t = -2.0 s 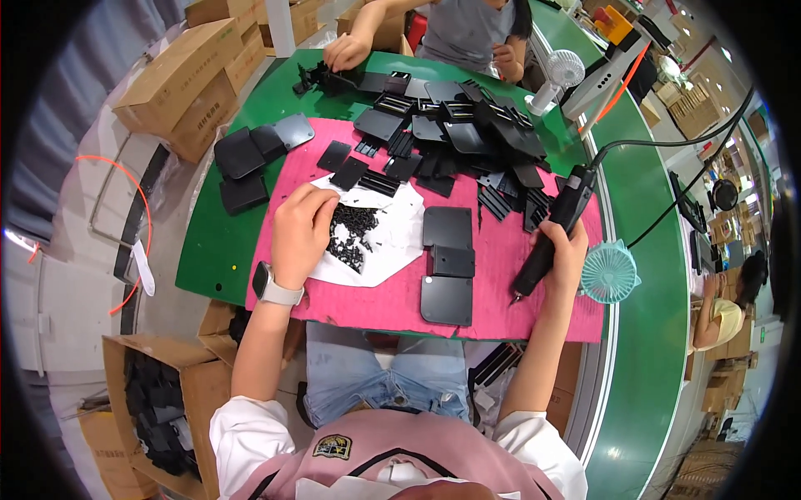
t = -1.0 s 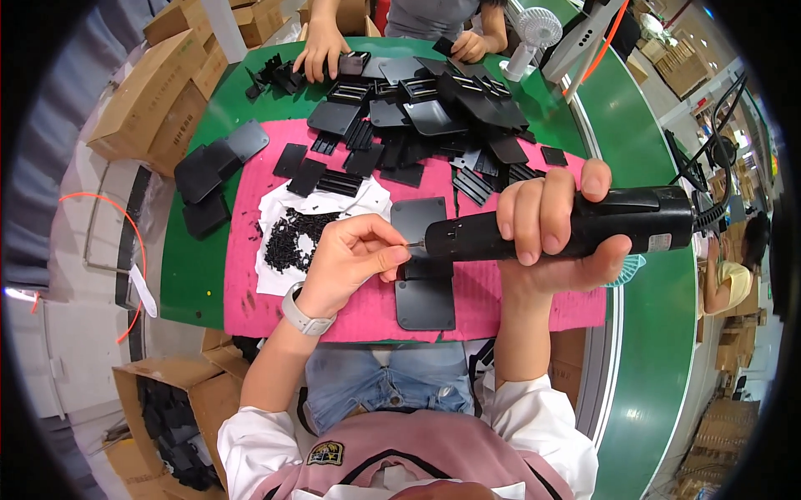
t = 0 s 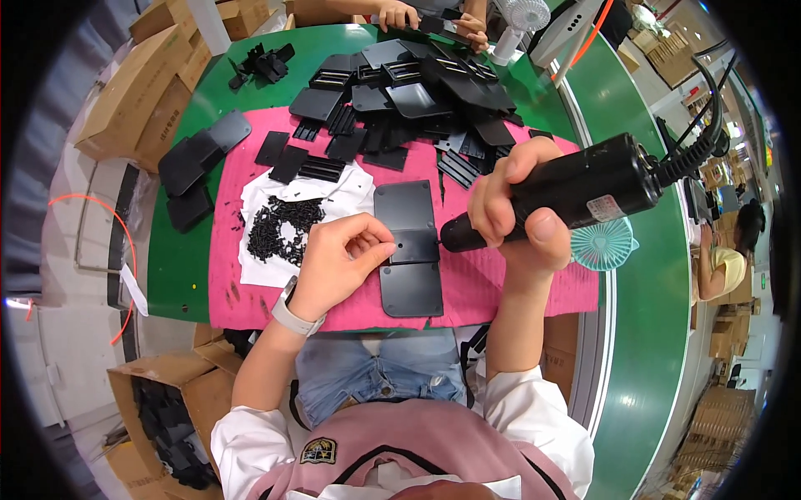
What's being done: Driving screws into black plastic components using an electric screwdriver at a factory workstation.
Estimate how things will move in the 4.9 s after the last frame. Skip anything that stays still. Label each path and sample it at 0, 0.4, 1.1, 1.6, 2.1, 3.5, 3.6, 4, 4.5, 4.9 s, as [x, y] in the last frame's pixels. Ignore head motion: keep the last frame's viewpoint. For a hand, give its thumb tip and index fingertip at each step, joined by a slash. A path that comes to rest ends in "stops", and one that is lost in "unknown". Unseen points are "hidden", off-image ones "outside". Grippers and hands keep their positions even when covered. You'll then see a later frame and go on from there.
black electric screwdriver: [551, 196] [537, 195] [525, 198] [543, 215] [525, 214] [452, 202] [440, 212] [513, 205] [554, 220] [554, 220]
black hinged plastic stand: [408, 247] [408, 247] [408, 247] [408, 247] [408, 247] [408, 247] [408, 247] [408, 247] [410, 249] [318, 220]
left hand: [391, 247]/[385, 244] [392, 249]/[385, 244] [396, 248]/[388, 246] [383, 236]/[389, 233] [378, 238]/[384, 239] [392, 245]/[382, 251] [392, 243]/[380, 247] [319, 214]/[313, 208] [332, 221]/[325, 221] [263, 292]/[249, 223]
right hand: [538, 220]/[514, 161] [473, 230]/[472, 185] [446, 227]/[456, 181] [628, 229]/[585, 175] [613, 223]/[566, 175] [373, 245]/[392, 202] [367, 255]/[382, 205] [497, 201]/[529, 146] [415, 241]/[377, 226] [363, 258]/[370, 178]

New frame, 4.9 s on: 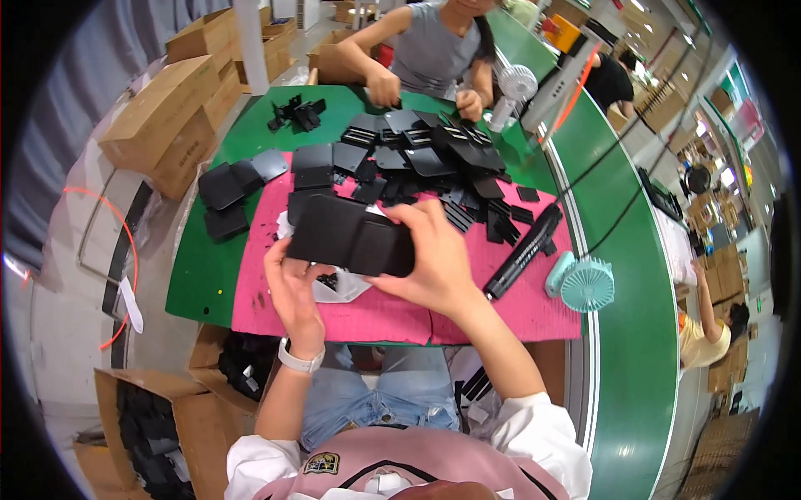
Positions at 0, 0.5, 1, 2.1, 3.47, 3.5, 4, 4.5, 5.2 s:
black hinged plastic stand: [350, 236] [345, 259] [351, 264] [404, 340] hidden hidden hidden hidden hidden
small teal desk fan: [586, 284] [586, 284] [580, 266] [587, 270] stops
black hinged plastic stand: hidden hidden hidden hidden [466, 148] [465, 147] [369, 211] stops
left hand: [303, 285]/[290, 236] [323, 256]/[318, 234] [334, 259]/[326, 232] [388, 334]/[386, 303] [208, 300]/[204, 293] [231, 277]/[230, 271] [367, 197]/[366, 183] [357, 205]/[364, 193] [349, 198]/[356, 190]
right hand: [379, 274]/[393, 208] [587, 321]/[620, 313] [584, 273]/[603, 243] [439, 358]/[417, 344] [451, 174]/[456, 142] [460, 172]/[463, 143] [386, 272]/[380, 241] [418, 195]/[417, 192] [420, 214]/[417, 200]

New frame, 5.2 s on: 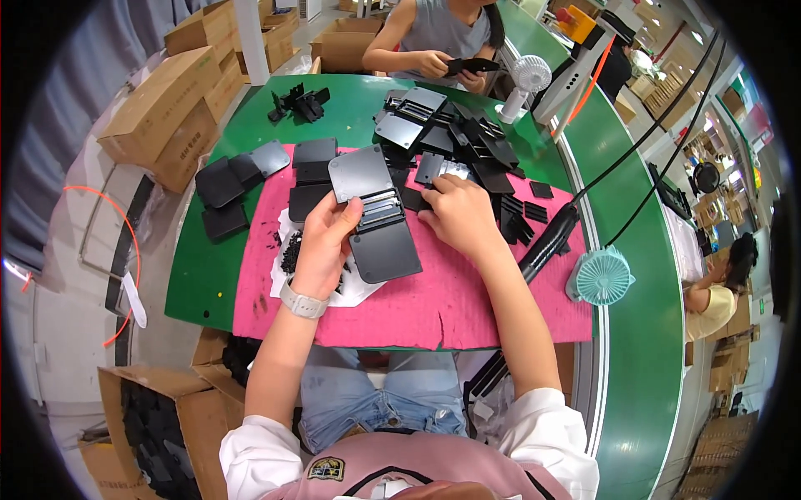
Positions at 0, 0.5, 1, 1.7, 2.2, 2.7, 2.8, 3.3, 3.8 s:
black electric screwdriver: [548, 244] [548, 244] [548, 244] [536, 253] [530, 249] [530, 228] [534, 208] [549, 224] [539, 240]
black hinged plastic stand: [374, 212] [387, 215] [394, 220] [406, 271] stops
small black cover plate: [413, 199] [406, 218] [400, 222] [409, 267] [418, 266] stops
left hand: [358, 197]/[367, 188] [377, 213]/[378, 195] [392, 225]/[388, 201] [403, 258]/[400, 245] [326, 240]/[322, 235] [352, 214]/[361, 223] [370, 210]/[379, 217] [405, 246]/[411, 244] [405, 258]/[409, 250]
right hand: [433, 213]/[431, 198] [428, 204]/[426, 205] [418, 208]/[433, 215] [531, 241]/[563, 217] [521, 241]/[572, 220] [521, 239]/[514, 205] [523, 233]/[505, 180] [608, 231]/[570, 179] [598, 260]/[564, 207]

